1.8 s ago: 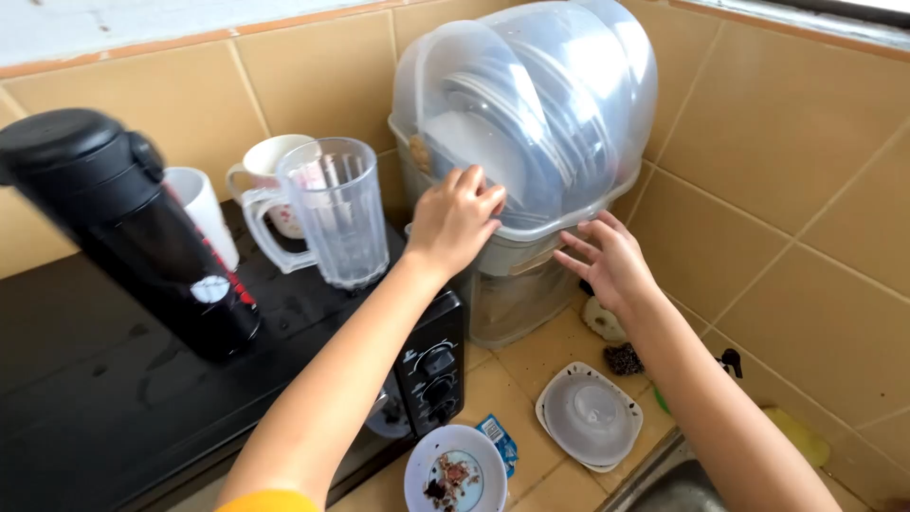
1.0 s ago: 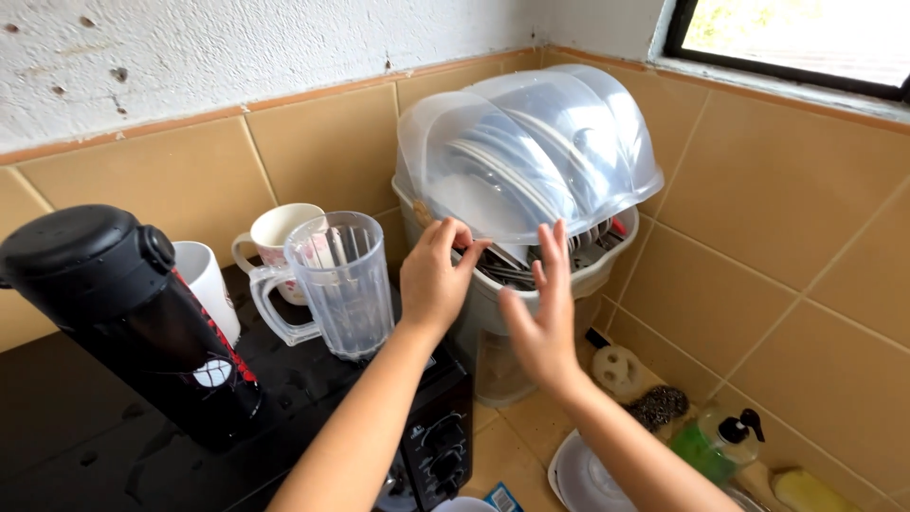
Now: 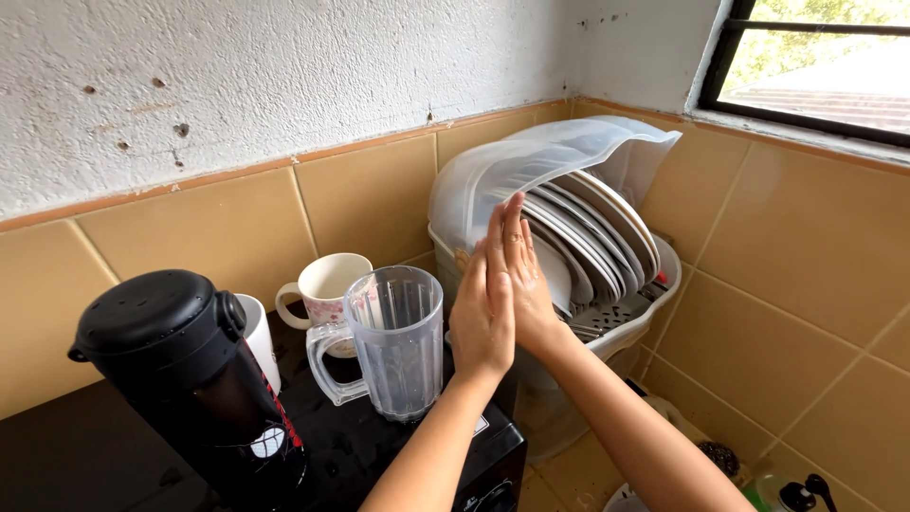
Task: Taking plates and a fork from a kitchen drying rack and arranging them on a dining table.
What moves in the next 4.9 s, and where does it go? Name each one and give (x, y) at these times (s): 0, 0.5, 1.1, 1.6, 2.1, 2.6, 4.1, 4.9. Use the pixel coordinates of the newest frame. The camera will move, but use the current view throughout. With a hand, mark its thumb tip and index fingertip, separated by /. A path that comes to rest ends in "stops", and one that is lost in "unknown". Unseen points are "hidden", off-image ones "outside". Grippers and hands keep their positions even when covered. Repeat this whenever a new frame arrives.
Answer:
white plate with diamond rim: hidden hidden hidden hidden (557, 224) (558, 224) (566, 228) (613, 307)
left hand: (503, 272)/(486, 233) (547, 296)/(506, 248) (545, 293)/(549, 285) (563, 245)/(561, 226) (556, 251)/(564, 220) (554, 257)/(548, 220) (563, 262)/(546, 216) (571, 276)/(547, 235)
right hand: (479, 266)/(502, 208) (499, 280)/(491, 221) (653, 334)/(639, 317) (608, 282)/(609, 264) (591, 256)/(596, 239) (602, 254)/(589, 228) (621, 291)/(611, 245) (675, 409)/(672, 368)

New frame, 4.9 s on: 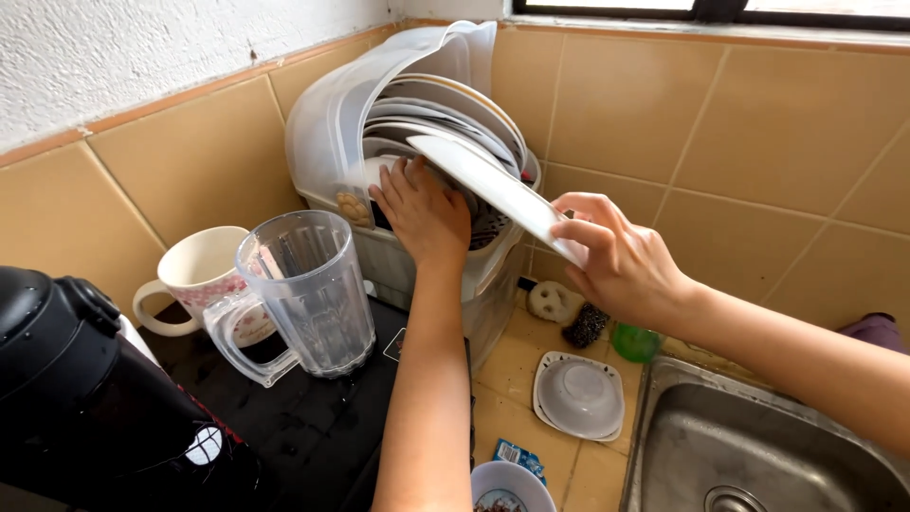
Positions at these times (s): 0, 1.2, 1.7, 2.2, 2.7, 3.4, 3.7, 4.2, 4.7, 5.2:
white plate with diamond rim: (498, 196) (739, 332) outside outside outside outside outside outside outside hidden
left hand: (448, 191)/(415, 157) (620, 262)/(606, 268) (795, 415)/(771, 381) outside/(806, 492) outside outside/(797, 498) outside outside outside outside
right hand: (567, 265)/(559, 228) (881, 378)/(901, 331) outside outside outside outside outside outside outside unknown

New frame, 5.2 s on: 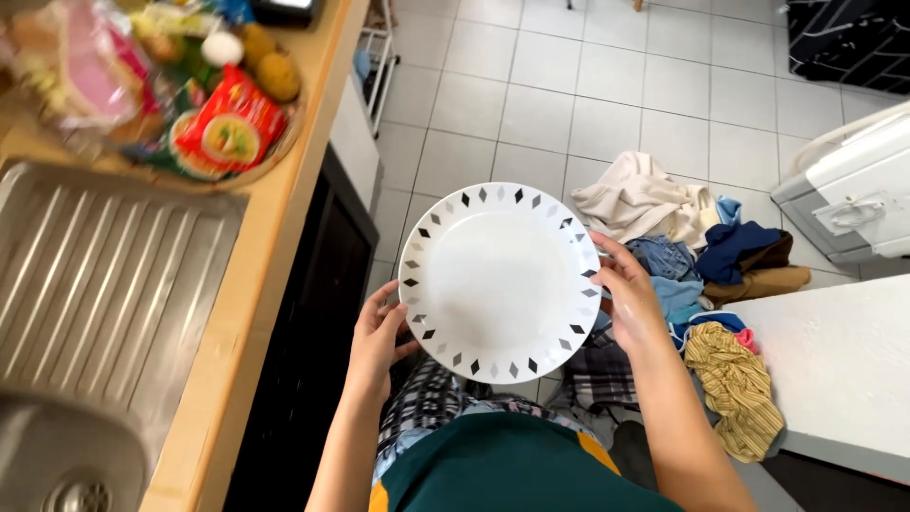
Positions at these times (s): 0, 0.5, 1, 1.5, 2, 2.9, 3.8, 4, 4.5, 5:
white plate with diamond rim: (499, 283) (550, 104) outside outside outside outside outside outside outside outside
left hand: (402, 307)/(396, 285) (454, 136)/(450, 120) (504, 24)/(502, 11) outside outside outside outside outside outside outside
right hand: (594, 279)/(591, 237) (636, 135)/(637, 102) (681, 45)/(687, 17) outside outside outside outside outside outside outside

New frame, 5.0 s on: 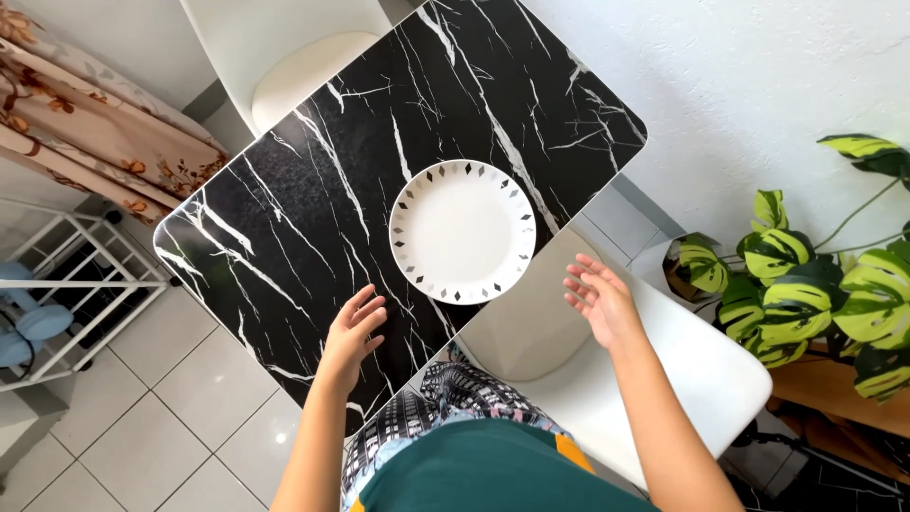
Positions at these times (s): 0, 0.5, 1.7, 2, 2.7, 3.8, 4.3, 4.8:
left hand: (380, 311)/(371, 287) (408, 311)/(402, 289) (232, 388)/(222, 380) outside outside outside outside unknown
right hand: (586, 276)/(578, 259) (604, 263)/(595, 243) (279, 204)/(258, 206) (163, 360)/(145, 372) outside outside outside unknown

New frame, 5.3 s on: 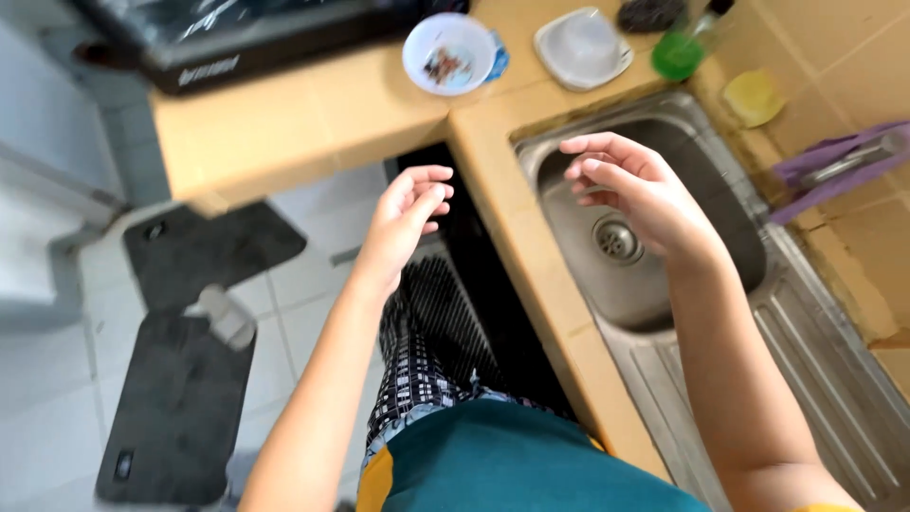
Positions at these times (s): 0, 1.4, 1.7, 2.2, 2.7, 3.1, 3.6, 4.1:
left hand: (439, 189)/(448, 177) outside outside outside outside outside outside outside
right hand: (590, 164)/(570, 150) outside outside outside outside outside outside outside

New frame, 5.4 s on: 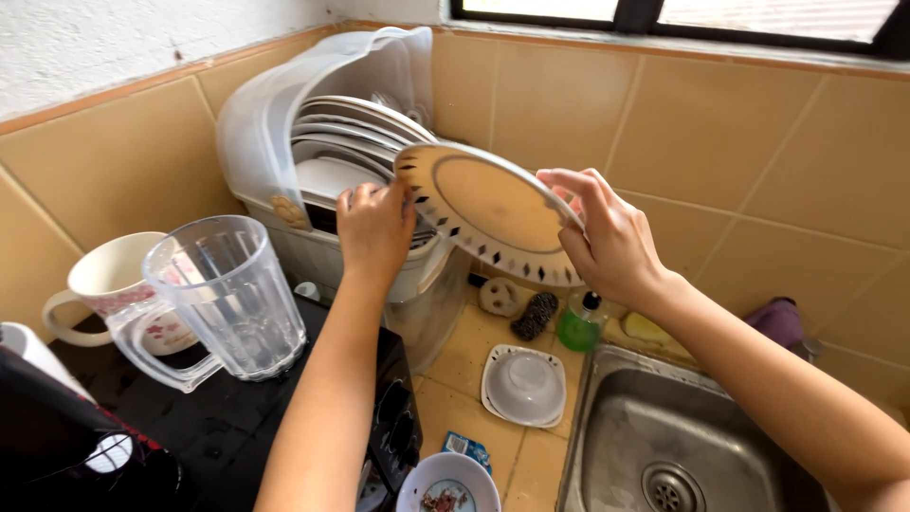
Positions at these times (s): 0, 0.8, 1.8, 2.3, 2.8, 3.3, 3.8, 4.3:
white plate with diamond rim: (493, 213) (596, 257) outside outside outside outside outside outside
left hand: (411, 205)/(405, 193) (486, 219)/(477, 235) (675, 447)/(675, 431) outside outside outside outside outside
right hand: (569, 222)/(550, 174) (699, 280)/(712, 266) outside outside outside outside outside outside

